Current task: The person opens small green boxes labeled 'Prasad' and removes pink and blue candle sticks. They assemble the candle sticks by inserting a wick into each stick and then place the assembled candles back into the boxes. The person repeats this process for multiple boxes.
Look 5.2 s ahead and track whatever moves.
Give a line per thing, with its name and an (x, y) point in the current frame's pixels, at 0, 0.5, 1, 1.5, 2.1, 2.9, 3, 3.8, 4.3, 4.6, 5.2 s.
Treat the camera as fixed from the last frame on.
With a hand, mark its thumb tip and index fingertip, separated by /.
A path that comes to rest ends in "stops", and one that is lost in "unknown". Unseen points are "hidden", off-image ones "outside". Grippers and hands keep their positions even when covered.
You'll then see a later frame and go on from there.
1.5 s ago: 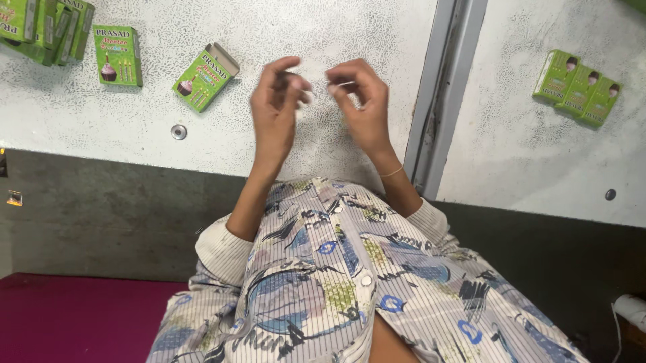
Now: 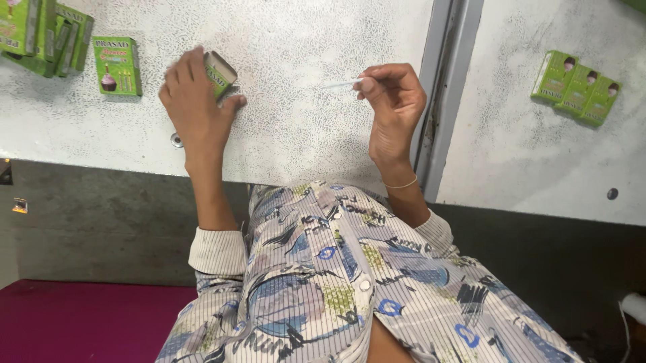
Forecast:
small green Prasad candle box: (209, 83) (305, 102) (307, 105) (310, 104) (301, 116) (310, 112) (308, 113) (137, 62) stops
small green Prasad candle box: (553, 77) (553, 77) (553, 77) (553, 77) (553, 77) (553, 77) (553, 77) (560, 64) (431, 78) (395, 73) (321, 120)
thin pale blue candle: (339, 84) (316, 86) hidden hidden hidden hidden hidden hidden hidden hidden hidden
left hand: (243, 99)/(199, 48) (323, 110)/(307, 71) (320, 120)/(308, 87) (325, 115)/(303, 77) (317, 137)/(315, 91) (323, 131)/(320, 86) (322, 124)/(317, 84) (260, 107)/(237, 79) (303, 119)/(282, 84) (323, 125)/(299, 79) (328, 149)/(312, 89)
right hand: (361, 78)/(371, 74) (326, 97)/(330, 86) (339, 93)/(331, 82) (330, 99)/(324, 90) (342, 105)/(344, 94) (327, 114)/(326, 108) (321, 120)/(317, 107) (549, 86)/(585, 47) (465, 89)/(468, 59) (378, 110)/(417, 62) (330, 133)/(330, 88)

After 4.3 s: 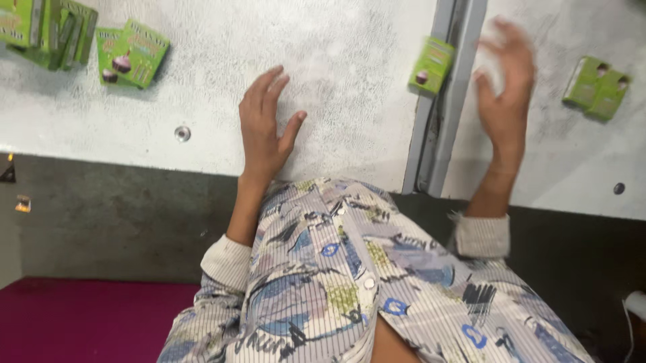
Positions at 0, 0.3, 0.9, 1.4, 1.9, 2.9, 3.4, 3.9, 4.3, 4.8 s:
small green Prasad candle box: (431, 67) (395, 63) (321, 110) (318, 115) (323, 114) (307, 123) (306, 122) (298, 117) (312, 100) (331, 64)
left hand: (303, 112)/(281, 77) (323, 118)/(298, 72) (329, 142)/(311, 81) (306, 106)/(311, 98) (313, 103)/(320, 89) (284, 93)/(301, 103) (294, 93)/(299, 99) (277, 82)/(292, 93) (326, 110)/(285, 42) (321, 91)/(279, 52)
right hand: (465, 79)/(467, 48) (378, 103)/(416, 53) (330, 126)/(329, 80) (324, 121)/(320, 109) (342, 111)/(323, 101) (331, 126)/(327, 108) (327, 118)/(330, 111) (326, 130)/(322, 103) (337, 103)/(337, 96) (341, 95)/(345, 96)

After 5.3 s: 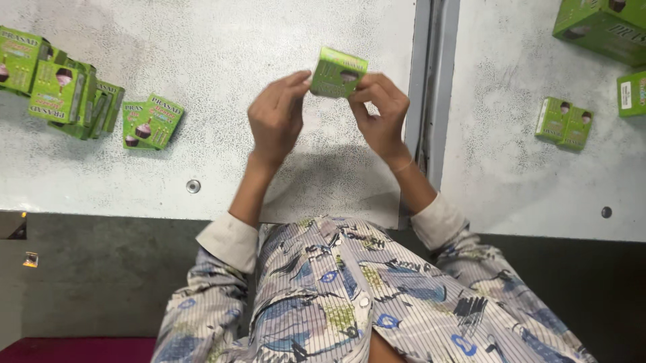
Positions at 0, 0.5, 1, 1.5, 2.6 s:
small green Prasad candle box: (338, 74) (342, 65) (391, 80) stops
left hand: (309, 86)/(311, 83) (290, 93)/(290, 83) (272, 155)/(236, 131) stops
right hand: (349, 94)/(354, 99) (361, 91)/(370, 91) (376, 170)/(392, 141) (356, 185)/(375, 147) (356, 192)/(367, 155)

